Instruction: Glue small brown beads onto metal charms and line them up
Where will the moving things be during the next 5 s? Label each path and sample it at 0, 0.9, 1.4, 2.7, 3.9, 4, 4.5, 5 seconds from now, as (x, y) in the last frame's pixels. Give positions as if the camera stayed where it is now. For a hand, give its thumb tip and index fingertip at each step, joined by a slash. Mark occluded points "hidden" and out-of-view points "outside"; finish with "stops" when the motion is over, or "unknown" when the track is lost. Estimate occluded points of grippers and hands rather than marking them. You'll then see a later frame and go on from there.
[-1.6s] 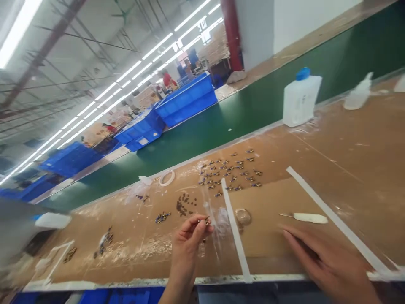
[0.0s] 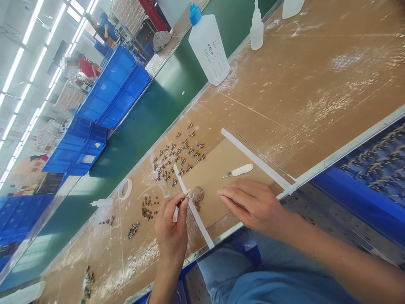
blue and gold metal charm: (189, 195) (166, 237) (169, 238) (185, 253) (180, 186) (191, 168) (188, 141) (207, 139)
left hand: (186, 199)/(188, 197) (165, 238)/(164, 237) (170, 238)/(171, 237) (180, 260)/(178, 255) (172, 192)/(175, 193) (182, 169)/(183, 171) (178, 147)/(181, 148) (153, 223)/(158, 219)
right hand: (224, 195)/(218, 195) (224, 199)/(216, 199) (224, 199)/(213, 200) (198, 256)/(192, 259) (221, 204)/(213, 204) (223, 199)/(214, 199) (223, 200)/(215, 198) unknown

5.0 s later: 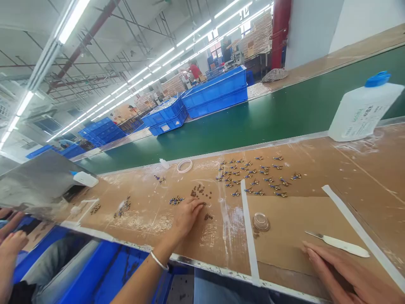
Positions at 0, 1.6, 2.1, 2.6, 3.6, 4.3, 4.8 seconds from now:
blue and gold metal charm: hidden hidden (174, 201) (219, 212) (262, 210) (201, 232) (203, 230)
left hand: (200, 205)/(204, 205) (169, 200)/(172, 200) (173, 200)/(176, 200) (216, 212)/(218, 209) (259, 212)/(258, 216) (204, 232)/(200, 231) (203, 230)/(202, 230)

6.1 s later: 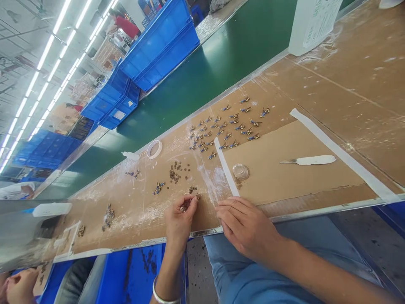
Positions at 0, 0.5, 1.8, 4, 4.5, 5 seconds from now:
blue and gold metal charm: (197, 197) (197, 195) (200, 170) (249, 119) stops
left hand: (196, 197)/(197, 198) (198, 198)/(200, 200) (199, 169)/(199, 172) (192, 204)/(198, 201) (190, 214)/(195, 207) (195, 213)/(198, 205)
right hand: (225, 219)/(216, 217) (224, 219)/(216, 217) (269, 202)/(254, 195) unknown

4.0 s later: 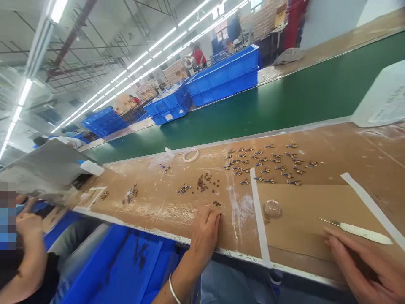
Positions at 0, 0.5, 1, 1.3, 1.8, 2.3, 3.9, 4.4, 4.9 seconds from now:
blue and gold metal charm: hidden hidden hidden hidden hidden hidden (184, 189) (182, 192) (238, 203)
left hand: (216, 214)/(220, 214) (211, 221)/(216, 217) (216, 223)/(221, 217) (216, 223)/(222, 219) (221, 217)/(225, 215) (224, 213)/(228, 217) (182, 193)/(185, 191) (180, 194)/(183, 193) (239, 202)/(237, 202)

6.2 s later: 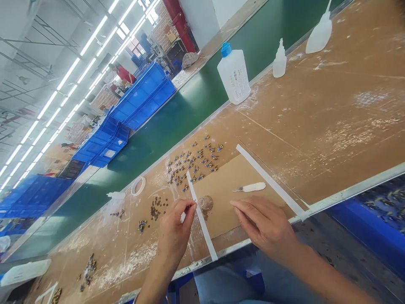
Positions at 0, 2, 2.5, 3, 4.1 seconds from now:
blue and gold metal charm: (196, 203) (172, 243) (173, 240) (168, 246) (164, 253)
left hand: (193, 205)/(196, 208) (169, 247)/(174, 245) (170, 245)/(175, 243) (166, 251)/(169, 248) (163, 257)/(166, 252)

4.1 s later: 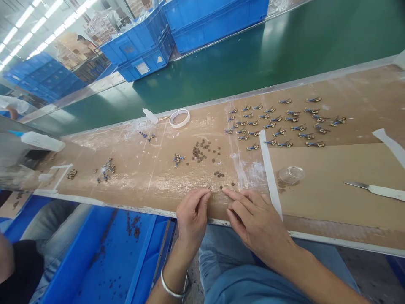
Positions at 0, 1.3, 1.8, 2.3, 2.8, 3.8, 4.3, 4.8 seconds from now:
blue and gold metal charm: (210, 192) (220, 183) (220, 183) (225, 186) (245, 213) (227, 215) (245, 222) (225, 171)
left hand: (207, 194)/(212, 192) (216, 184)/(219, 186) (217, 184)/(220, 186) (222, 187)/(224, 189) (239, 214)/(241, 212) (231, 214)/(225, 214) (234, 223)/(238, 221) (222, 171)/(221, 172)
right hand: (231, 207)/(229, 211) (246, 216)/(243, 219) (246, 215)/(242, 218) (255, 211)/(244, 210) (259, 218)/(249, 216) (270, 229)/(254, 229) (263, 228)/(252, 230) (271, 209)/(260, 203)

